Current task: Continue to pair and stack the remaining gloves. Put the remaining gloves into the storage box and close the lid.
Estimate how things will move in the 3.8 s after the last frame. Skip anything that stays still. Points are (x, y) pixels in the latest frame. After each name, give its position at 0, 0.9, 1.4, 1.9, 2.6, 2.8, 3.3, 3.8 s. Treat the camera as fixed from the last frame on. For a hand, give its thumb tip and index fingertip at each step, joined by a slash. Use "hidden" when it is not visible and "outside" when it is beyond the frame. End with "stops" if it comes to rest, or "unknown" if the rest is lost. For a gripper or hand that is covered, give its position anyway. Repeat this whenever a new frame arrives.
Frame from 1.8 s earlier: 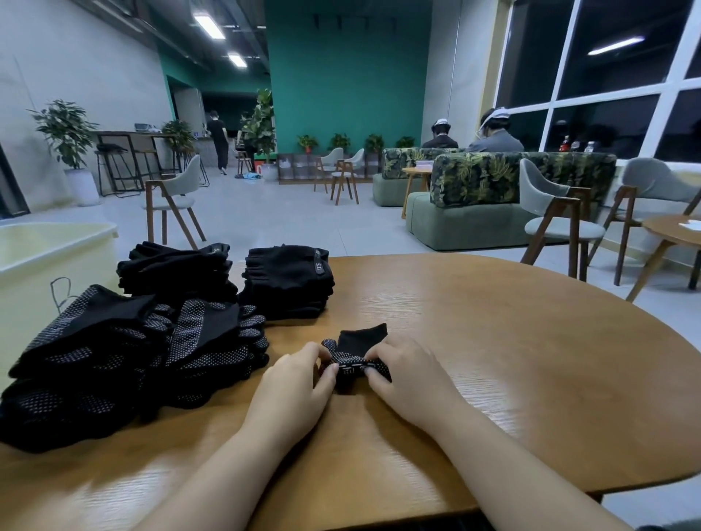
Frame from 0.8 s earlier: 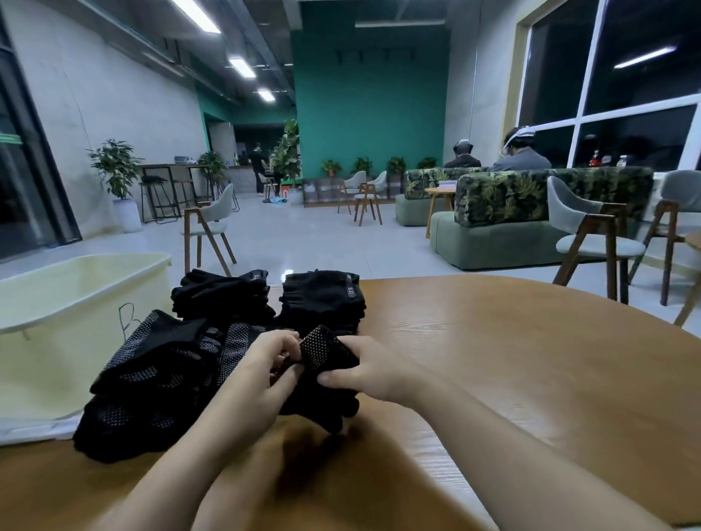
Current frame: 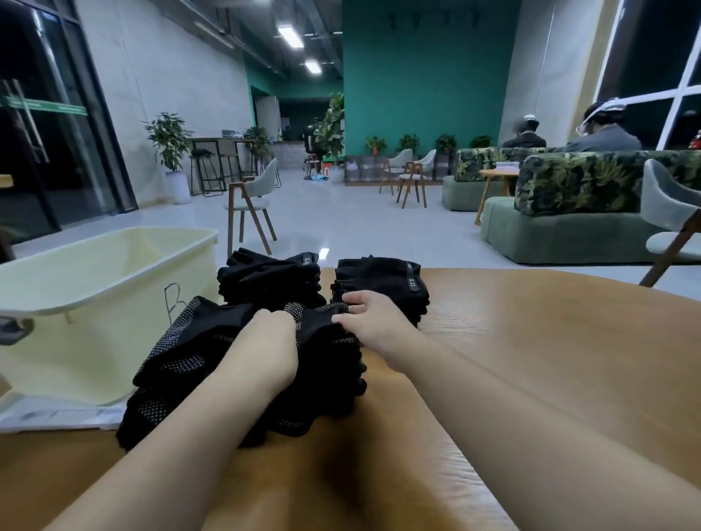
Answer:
folded pair of black dotted gloves: (320, 334) (301, 289) (301, 289) (301, 289) hidden hidden hidden hidden
cream plastic storage box marked B: (107, 307) (107, 307) (143, 283) (182, 193) (447, 264) (475, 288) (508, 324) (506, 341)
left hand: (278, 338)/(290, 336) (253, 292)/(256, 277) (135, 268)/(165, 240) (147, 224)/(181, 176) (403, 254)/(447, 230) (427, 277)/(477, 256) (476, 292)/(526, 278) (513, 297)/(551, 269)
right hand: (331, 315)/(337, 295) (295, 310)/(296, 289) (286, 264)/(284, 244) (304, 213)/(294, 155) (534, 235)/(522, 220) (574, 273)/(559, 255) (632, 327)/(606, 291) (605, 246)/(560, 254)

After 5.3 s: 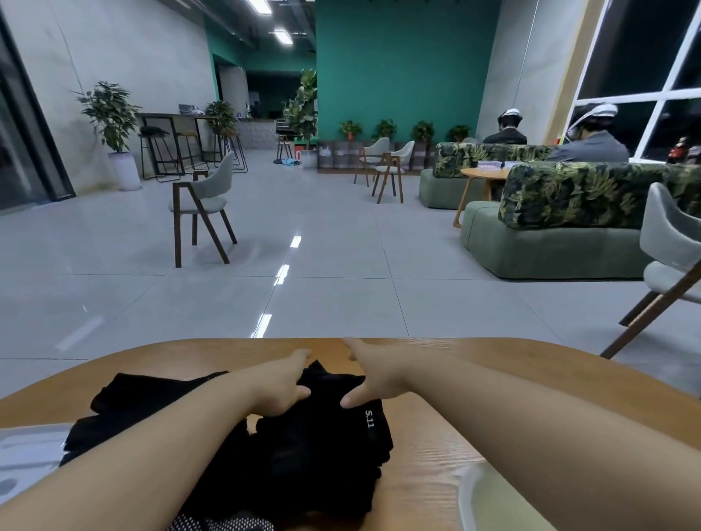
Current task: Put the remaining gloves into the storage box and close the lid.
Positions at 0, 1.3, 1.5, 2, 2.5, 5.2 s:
stack of black 5.11 gloves: (325, 438) (333, 432) (350, 405) (546, 422) outside outside
left hand: (308, 384)/(307, 345) (318, 419)/(323, 357) (332, 384)/(345, 322) (442, 383)/(494, 299) outside unknown
right hand: (340, 401)/(342, 332) (345, 430)/(335, 325) (356, 413)/(347, 292) (491, 422)/(474, 200) outside outside

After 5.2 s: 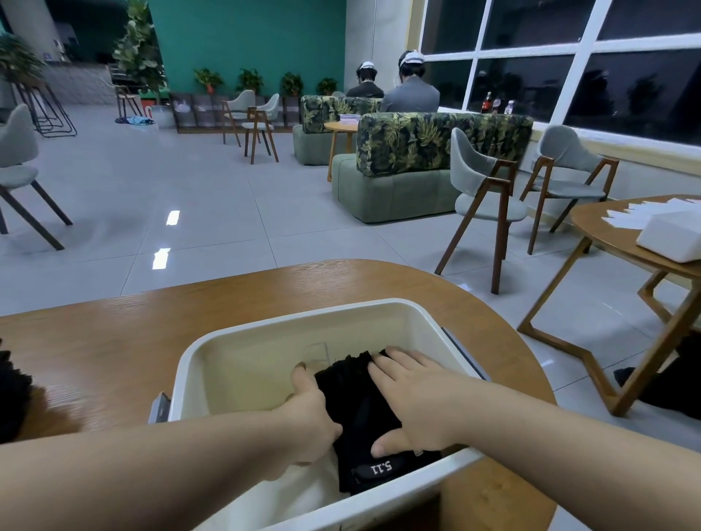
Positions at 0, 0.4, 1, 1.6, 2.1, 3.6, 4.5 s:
stack of black 5.11 gloves: (367, 422) (372, 400) stops
stack of black 5.11 gloves: (11, 396) (11, 396) (11, 396) outside outside outside (258, 361)
right hand: (365, 440)/(362, 351) (304, 344)/(294, 329) (5, 359)/(9, 293) outside outside outside (284, 360)/(312, 186)

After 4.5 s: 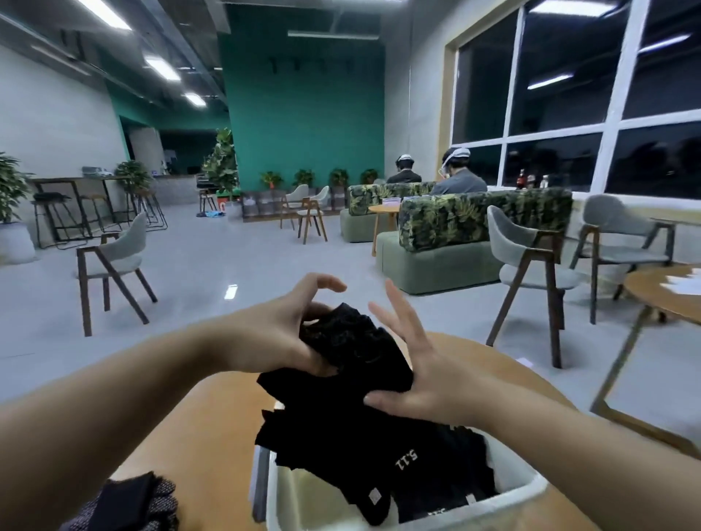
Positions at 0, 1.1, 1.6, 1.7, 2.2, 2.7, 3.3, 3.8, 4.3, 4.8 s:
stack of black 5.11 gloves: (337, 411) (347, 463) (342, 492) (340, 497) (357, 498) (363, 493) (348, 483) stops
left hand: (332, 367)/(350, 289) (341, 416)/(349, 363) (337, 454)/(350, 405) (336, 463)/(350, 411) (363, 464)/(358, 441) (381, 529)/(351, 510) outside/(383, 464) (376, 520)/(372, 454) (303, 442)/(320, 405) (121, 526)/(109, 491)
right hand: (364, 402)/(381, 281) (371, 454)/(389, 372) (353, 498)/(372, 422) (358, 504)/(374, 427) (353, 469)/(370, 458) outside/(381, 440) outside/(394, 438) (406, 502)/(390, 422) (314, 448)/(310, 415) (227, 475)/(215, 457)

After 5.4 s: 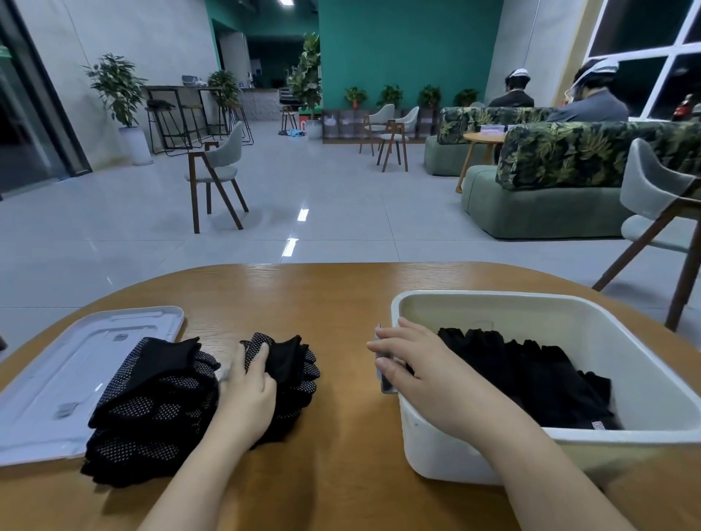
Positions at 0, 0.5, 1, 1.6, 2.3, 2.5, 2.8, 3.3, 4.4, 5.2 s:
stack of black dotted gloves: (277, 383) (291, 390) (312, 374) (485, 261) (480, 361) (464, 365) (451, 371) (441, 351) stops
stack of black dotted gloves: (151, 411) (151, 411) (151, 411) (151, 411) (151, 411) (151, 411) (151, 411) (151, 411) (130, 415) (148, 419)
left hand: (263, 371)/(263, 341) (287, 381)/(243, 360) (305, 375)/(274, 317) (478, 263)/(445, 174) (468, 330)/(451, 255) (450, 351)/(440, 314) (436, 367)/(429, 311) (386, 341)/(393, 307) (75, 424)/(90, 405) (119, 414)/(132, 414)
right hand: (378, 352)/(360, 337) (379, 352)/(362, 338) (379, 356)/(362, 331) (516, 269)/(535, 225) (479, 322)/(490, 295) (471, 326)/(497, 279) (455, 365)/(451, 323) (416, 324)/(393, 307) (127, 409)/(137, 359) (158, 444)/(175, 367)

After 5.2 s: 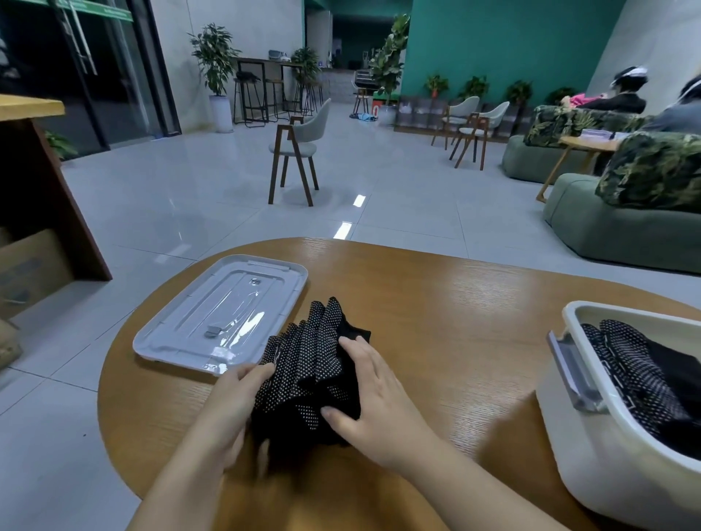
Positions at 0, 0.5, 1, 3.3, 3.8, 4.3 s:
stack of black dotted gloves: (309, 378) (348, 388) (562, 298) outside outside outside
left hand: (273, 366)/(277, 367) (327, 377)/(315, 348) (419, 260)/(424, 262) outside outside outside
right hand: (319, 405)/(335, 333) (362, 437)/(369, 338) (487, 349)/(557, 236) outside outside outside

